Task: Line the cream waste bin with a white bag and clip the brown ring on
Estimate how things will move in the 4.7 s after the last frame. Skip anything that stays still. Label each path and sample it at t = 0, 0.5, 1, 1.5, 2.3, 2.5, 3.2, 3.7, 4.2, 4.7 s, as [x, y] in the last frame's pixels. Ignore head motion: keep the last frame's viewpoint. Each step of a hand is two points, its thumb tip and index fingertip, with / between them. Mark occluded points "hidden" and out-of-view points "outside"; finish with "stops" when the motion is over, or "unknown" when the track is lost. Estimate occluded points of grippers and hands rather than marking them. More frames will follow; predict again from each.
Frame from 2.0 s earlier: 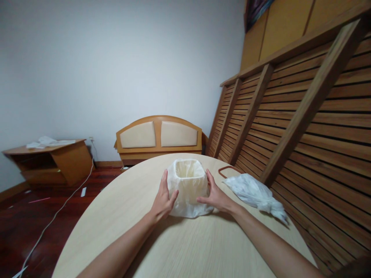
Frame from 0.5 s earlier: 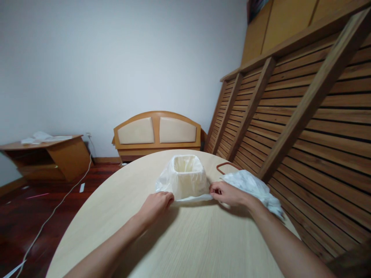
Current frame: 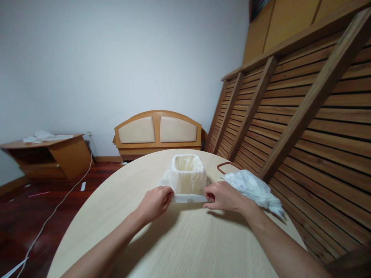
cream waste bin: [189, 179] [189, 179] [189, 179] [189, 182] [187, 186] [185, 187] [181, 185] [176, 185] stops
white plastic liner bag: [187, 185] [187, 187] [187, 190] [189, 190] [186, 194] [185, 194] [182, 193] [177, 194] stops
left hand: [169, 196]/[172, 199] [168, 193]/[166, 198] [173, 201]/[171, 185] [182, 180]/[184, 165] [188, 181]/[189, 179] [183, 181]/[185, 181] [173, 177]/[175, 178] [178, 180]/[182, 180] [179, 182]/[178, 175] [176, 180]/[180, 176]
right hand: [206, 206]/[210, 202] [213, 195]/[215, 198] [202, 198]/[193, 190] [203, 179]/[203, 162] [199, 188]/[195, 180] [205, 179]/[206, 178] [197, 190]/[199, 168] [191, 207]/[191, 203] [198, 187]/[197, 173] [189, 198]/[189, 179]

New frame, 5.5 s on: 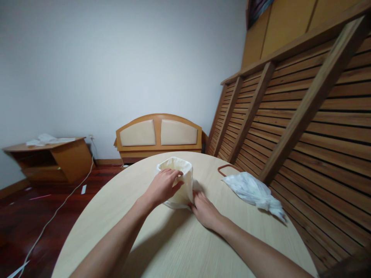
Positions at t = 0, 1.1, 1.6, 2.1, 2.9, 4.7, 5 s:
white plastic liner bag: [179, 190] [179, 193] [181, 193] [178, 193] [179, 194] [181, 196] [182, 199]
left hand: [181, 182]/[182, 177] [180, 180]/[181, 176] [170, 183]/[156, 168] unknown

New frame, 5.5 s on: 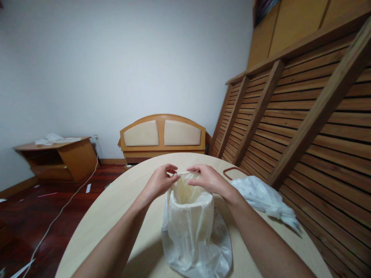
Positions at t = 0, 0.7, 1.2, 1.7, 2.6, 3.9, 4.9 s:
brown ring: [234, 173] [234, 173] [234, 173] [229, 174] [221, 175] [187, 176] [177, 165]
left hand: [180, 175]/[178, 170] [180, 176]/[179, 180] [187, 186]/[182, 198] [189, 213]/[190, 203] [190, 206]/[189, 203] [175, 169]/[172, 174] [175, 169]/[175, 176]
right hand: [188, 182]/[186, 170] [194, 176]/[190, 173] [196, 175]/[193, 173] [223, 167]/[222, 171] [218, 181]/[216, 181] [188, 191]/[183, 190] [198, 176]/[199, 178]

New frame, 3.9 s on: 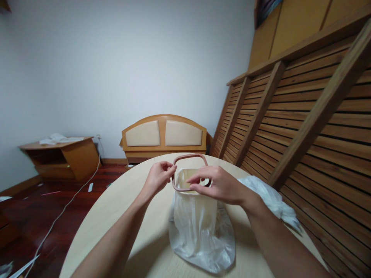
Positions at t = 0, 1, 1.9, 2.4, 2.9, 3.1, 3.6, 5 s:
brown ring: [190, 172] [180, 163] [191, 179] [192, 181] [192, 183] stops
left hand: [178, 166]/[175, 171] [178, 167]/[178, 173] [176, 172]/[177, 174] [176, 174]/[178, 174] stops
right hand: [190, 186]/[186, 185] [200, 173]/[201, 175] [200, 168]/[200, 170] [199, 170]/[199, 176] unknown

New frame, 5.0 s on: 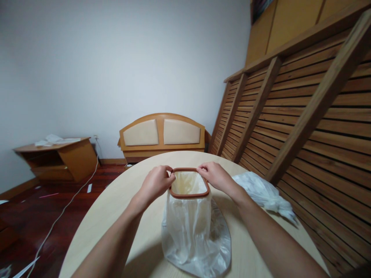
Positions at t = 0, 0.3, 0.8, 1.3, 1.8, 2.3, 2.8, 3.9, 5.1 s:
brown ring: [190, 183] [189, 183] [188, 181] [188, 182] [188, 184] [188, 181] [193, 172] [195, 168] [191, 181]
left hand: [173, 175]/[175, 175] [172, 175]/[174, 175] [171, 173]/[173, 175] [170, 175]/[171, 173] [171, 176]/[171, 174] [169, 172]/[170, 171] [179, 164]/[178, 155] [175, 171]/[181, 171] [176, 184]/[179, 185]
right hand: [198, 169]/[199, 177] [198, 169]/[198, 176] [197, 167]/[200, 177] [197, 173]/[194, 173] [199, 173]/[194, 173] [197, 170]/[193, 166] [202, 155]/[204, 156] [203, 159]/[202, 157] [198, 170]/[194, 170]

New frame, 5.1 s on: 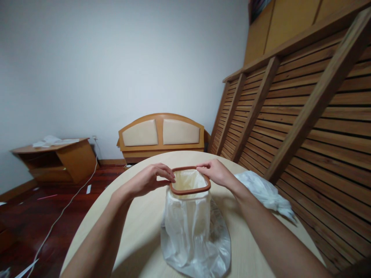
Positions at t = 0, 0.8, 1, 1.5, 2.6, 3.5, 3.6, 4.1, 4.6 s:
brown ring: [190, 180] [188, 182] [188, 183] [189, 183] [188, 184] [188, 185] stops
left hand: [175, 183]/[178, 184] [168, 184]/[175, 186] [166, 185]/[174, 188] [173, 182]/[176, 185] [181, 193]/[180, 169] [180, 201]/[182, 170] [181, 203]/[182, 170] [182, 205]/[181, 168] [177, 202]/[183, 184]
right hand: [197, 169]/[193, 170] [199, 172]/[194, 172] [199, 173]/[195, 172] [199, 172]/[195, 173] [191, 206]/[186, 167] [192, 209]/[185, 168] [192, 210]/[184, 168] [192, 211]/[186, 167] [191, 206]/[183, 185]

